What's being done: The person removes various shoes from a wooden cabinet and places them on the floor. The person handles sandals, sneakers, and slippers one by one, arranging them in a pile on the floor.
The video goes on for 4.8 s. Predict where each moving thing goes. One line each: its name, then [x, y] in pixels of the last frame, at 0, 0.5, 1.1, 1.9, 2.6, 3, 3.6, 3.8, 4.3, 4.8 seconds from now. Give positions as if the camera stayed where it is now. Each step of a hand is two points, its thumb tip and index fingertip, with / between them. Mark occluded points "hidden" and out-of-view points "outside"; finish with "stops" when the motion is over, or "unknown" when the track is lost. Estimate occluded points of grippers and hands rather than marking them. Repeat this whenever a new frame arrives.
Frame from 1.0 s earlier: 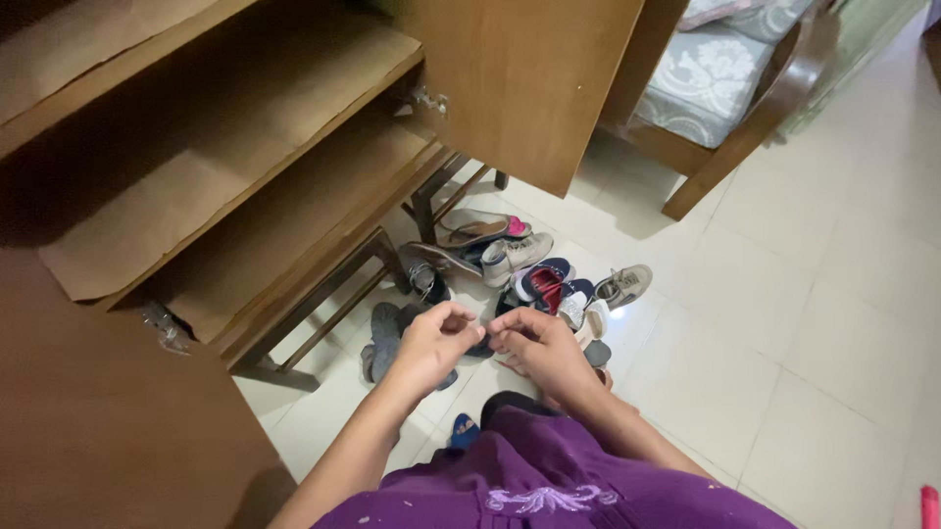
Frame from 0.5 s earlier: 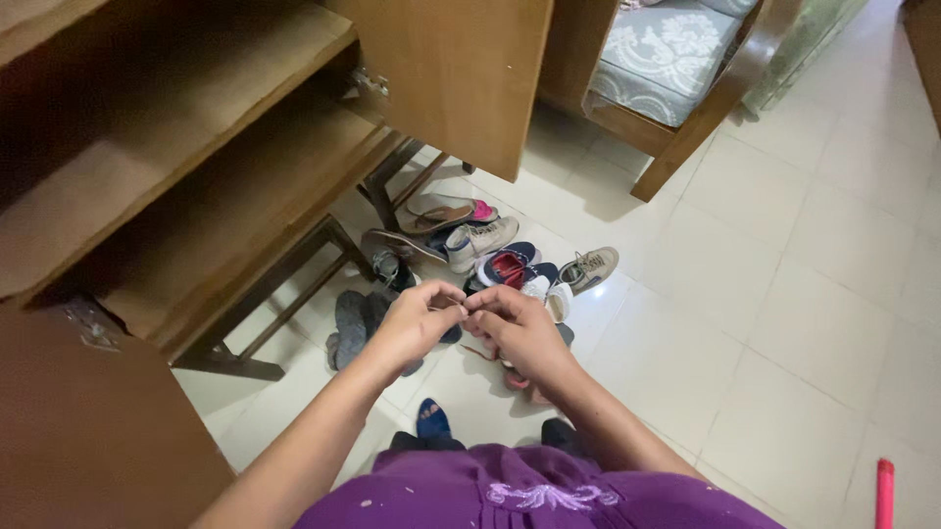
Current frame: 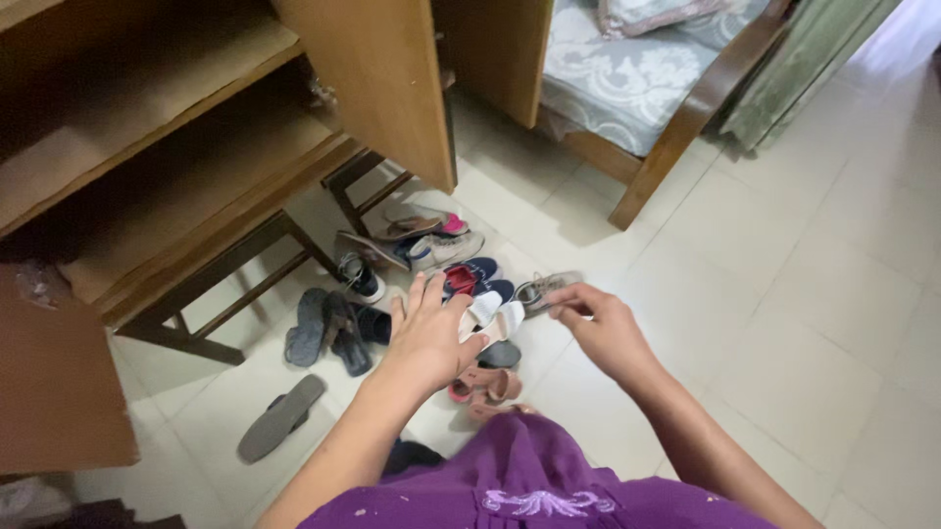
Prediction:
tall wooden cabinet door: [382, 81] [382, 81] [382, 81] [382, 81] [382, 81] [382, 81] [382, 81] [382, 81] [236, 16] [230, 55]
left hand: [484, 344]/[466, 300] [563, 332]/[542, 295] [522, 137]/[485, 121] [567, 90]/[534, 89] [531, 60]/[493, 62] [458, 47]/[429, 47] [397, 27]/[377, 40] [387, 35]/[357, 48] [376, 46]/[353, 53] [358, 69]/[341, 71]
right hand: [559, 313]/[552, 303] [591, 318]/[582, 310] [609, 172]/[601, 172] [604, 70]/[592, 74] [540, 45]/[531, 53] [473, 22]/[463, 28] [424, 14]/[415, 20] [416, 7]/[409, 15] [427, 15]/[423, 23] [425, 6]/[421, 16]

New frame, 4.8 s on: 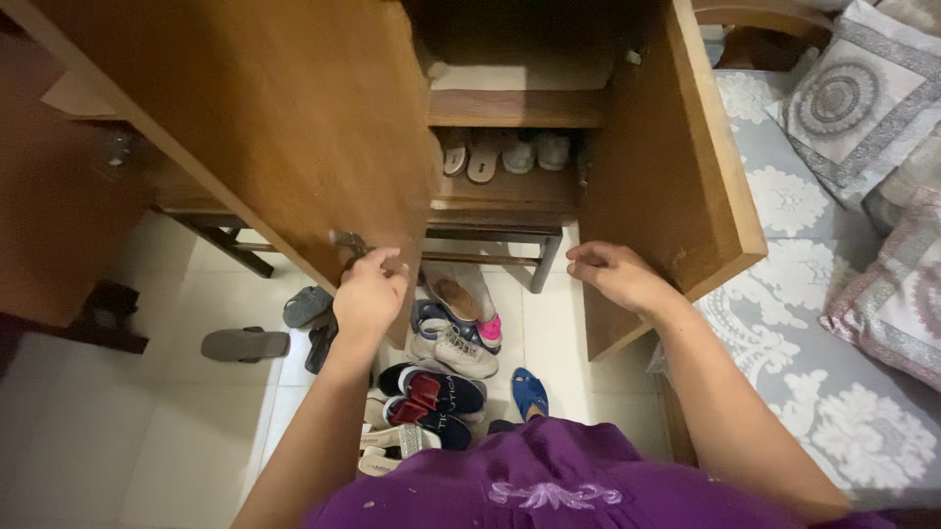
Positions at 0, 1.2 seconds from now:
left hand: [406, 269]/[394, 249] [506, 138]/[494, 147]
right hand: [568, 268]/[565, 259] [549, 180]/[542, 177]

